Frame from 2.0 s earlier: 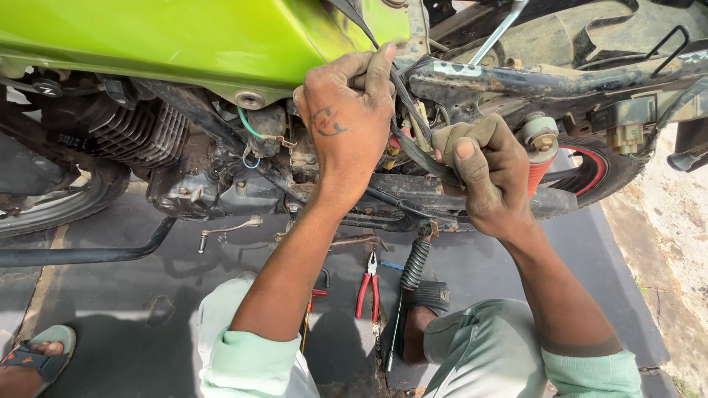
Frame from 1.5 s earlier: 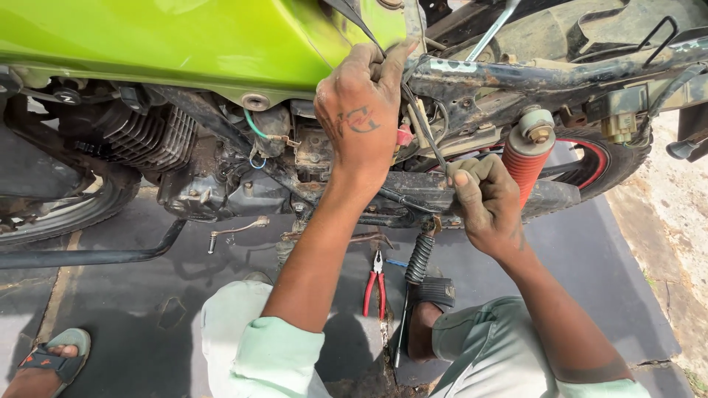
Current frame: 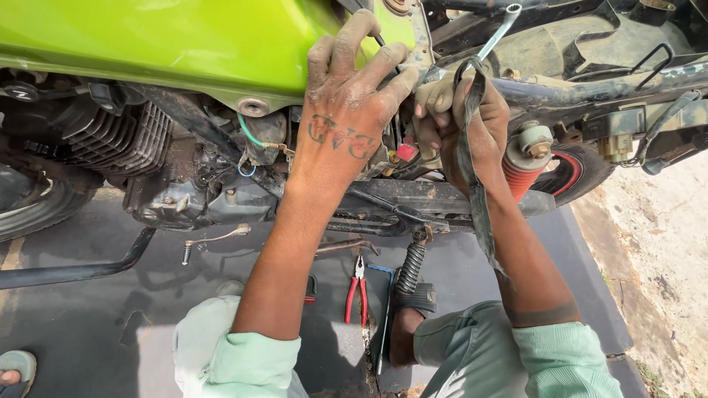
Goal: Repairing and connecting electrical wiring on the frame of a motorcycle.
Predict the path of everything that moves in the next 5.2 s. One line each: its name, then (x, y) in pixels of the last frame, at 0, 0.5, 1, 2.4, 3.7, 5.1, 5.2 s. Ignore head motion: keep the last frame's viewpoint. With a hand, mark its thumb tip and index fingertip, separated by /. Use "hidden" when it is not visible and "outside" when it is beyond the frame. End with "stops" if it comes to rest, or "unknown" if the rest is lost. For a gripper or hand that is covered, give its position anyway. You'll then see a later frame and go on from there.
black rubber strip: (469, 138) (420, 131) (438, 135) (402, 84) (430, 81) (450, 120) (454, 118)
left hand: (390, 94)/(407, 67) (392, 88)/(408, 60) (403, 106)/(424, 88) (426, 138)/(427, 125) (430, 129)/(430, 119) (433, 110)/(429, 88) (424, 123)/(435, 87)
right hand: (477, 84)/(446, 108) (436, 127)/(428, 136) (455, 139)/(435, 137) (385, 69)/(394, 16) (491, 38)/(458, 49) (462, 137)/(472, 127) (461, 135)/(469, 129)

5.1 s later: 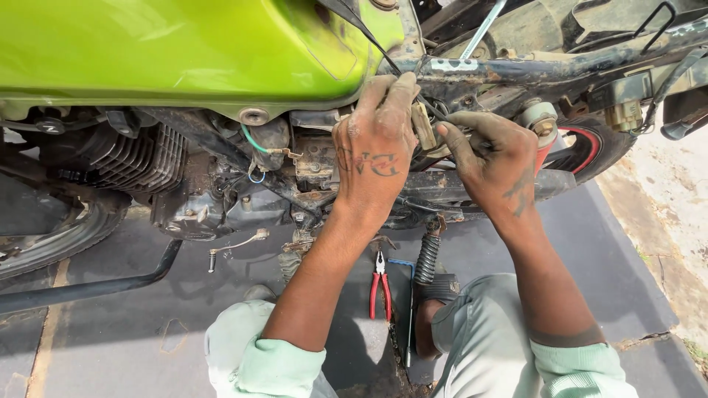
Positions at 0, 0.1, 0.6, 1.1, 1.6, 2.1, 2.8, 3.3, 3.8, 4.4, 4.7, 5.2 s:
black rubber strip: (431, 111) (435, 108) (409, 134) (455, 111) (436, 110) (411, 128) (495, 153) (464, 131) (464, 51) (457, 62) (454, 70) (443, 70)
left hand: (412, 103)/(405, 81) (405, 117)/(411, 80) (405, 101)/(401, 81) (379, 85)/(395, 49) (379, 78)/(395, 48) (380, 79)/(393, 53) (419, 125)/(440, 99) (412, 135)/(421, 118) (414, 135)/(422, 109) (438, 138)/(447, 104) (425, 133)/(423, 127) (440, 134)/(423, 117)
right hand: (447, 126)/(456, 115) (445, 124)/(453, 118) (421, 99)/(420, 68) (465, 59)/(440, 77) (454, 91)/(443, 111) (423, 120)/(423, 131) (489, 136)/(485, 156) (484, 146)/(478, 131) outside (448, 28)/(457, 28) (453, 40)/(451, 37) (437, 36)/(461, 55)

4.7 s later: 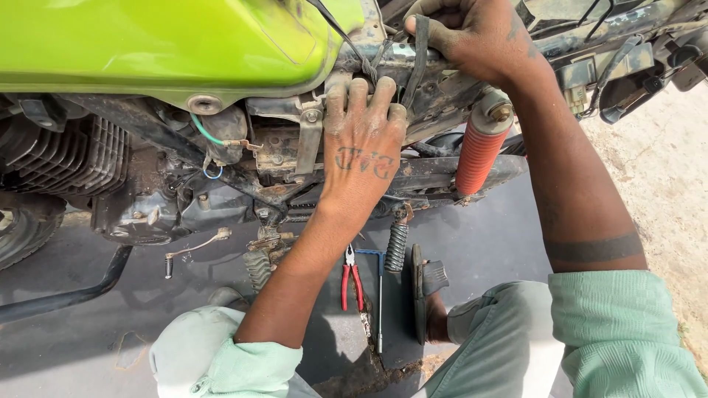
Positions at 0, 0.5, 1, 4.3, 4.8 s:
left hand: (394, 122)/(391, 115) (408, 122)/(391, 105) (393, 119)/(400, 85) (399, 95)/(401, 99) (398, 95)/(400, 93)
right hand: (416, 24)/(414, 21) (400, 22)/(425, 41) (408, 33)/(413, 35) (433, 40)/(431, 34) unknown

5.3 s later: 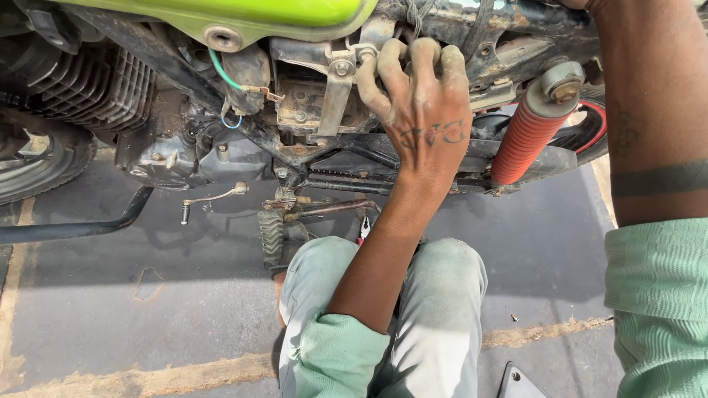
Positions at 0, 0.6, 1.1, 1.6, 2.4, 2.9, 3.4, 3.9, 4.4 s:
black rubber strip: (480, 27) (485, 30) hidden hidden (474, 45) (446, 44) (424, 51) (437, 41) (426, 28)
left hand: (443, 68)/(447, 64) (447, 74)/(453, 63) (447, 74)/(453, 61) (447, 76)/(453, 63) (454, 76)/(451, 71) (407, 70)/(400, 72) (384, 76)/(379, 74) (379, 61)/(373, 63) (393, 35)/(388, 27)
right hand: (539, 20)/(534, 9) (566, 55)/(560, 42) unknown

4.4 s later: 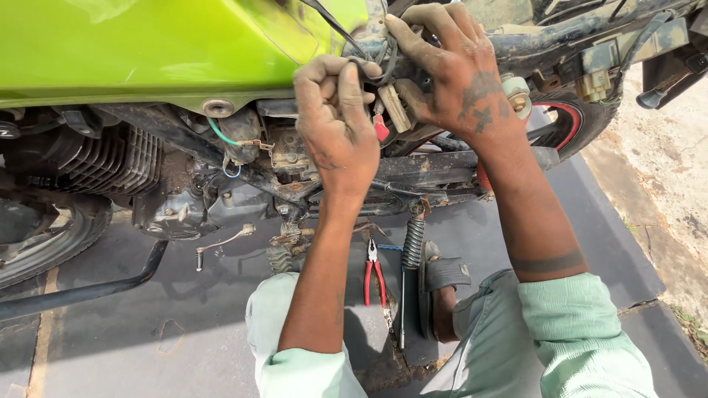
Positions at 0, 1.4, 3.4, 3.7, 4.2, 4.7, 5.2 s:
black rubber strip: (383, 61) (372, 64) (387, 39) (344, 39) (401, 31) (395, 42) (339, 44)
left hand: (355, 73)/(350, 66) (322, 67)/(321, 67) (358, 100)/(351, 89) (350, 99)/(340, 84) (381, 83)/(360, 52) (378, 79)/(369, 69) (346, 73)/(330, 67)
right hand: (405, 78)/(395, 21) (408, 84)/(390, 24) outside (336, 27)/(375, 53) outside/(406, 41) outside (359, 36)/(351, 0)

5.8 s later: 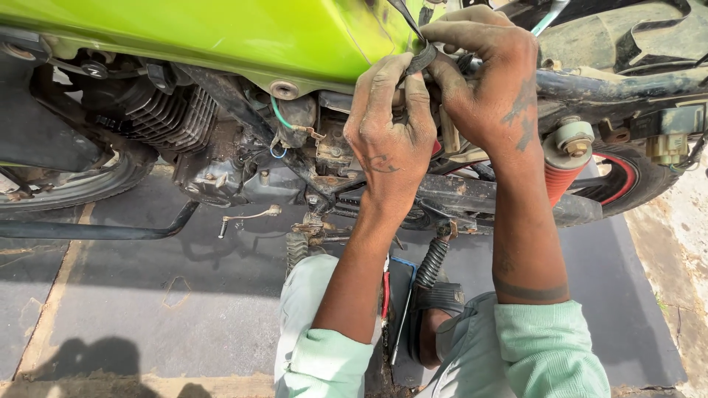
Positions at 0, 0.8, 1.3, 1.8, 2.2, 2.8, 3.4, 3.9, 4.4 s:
black rubber strip: (420, 60) (419, 48) (455, 61) (485, 51) (471, 60) (487, 71) (460, 72) (496, 82) (532, 93)
left hand: (413, 75)/(405, 54) (408, 65)/(405, 40) (421, 67)/(407, 42) (433, 59)/(420, 44) (442, 52)/(436, 39) (456, 57)/(450, 50) (449, 58)/(439, 38) (572, 73)/(575, 67) (592, 80)/(594, 80)
right hand: (437, 58)/(432, 11) (428, 56)/(439, 22) (507, 66)/(502, 59) (541, 26)/(503, 33) (526, 45)/(502, 75) (539, 81)/(514, 91) (459, 89)/(470, 64) unknown

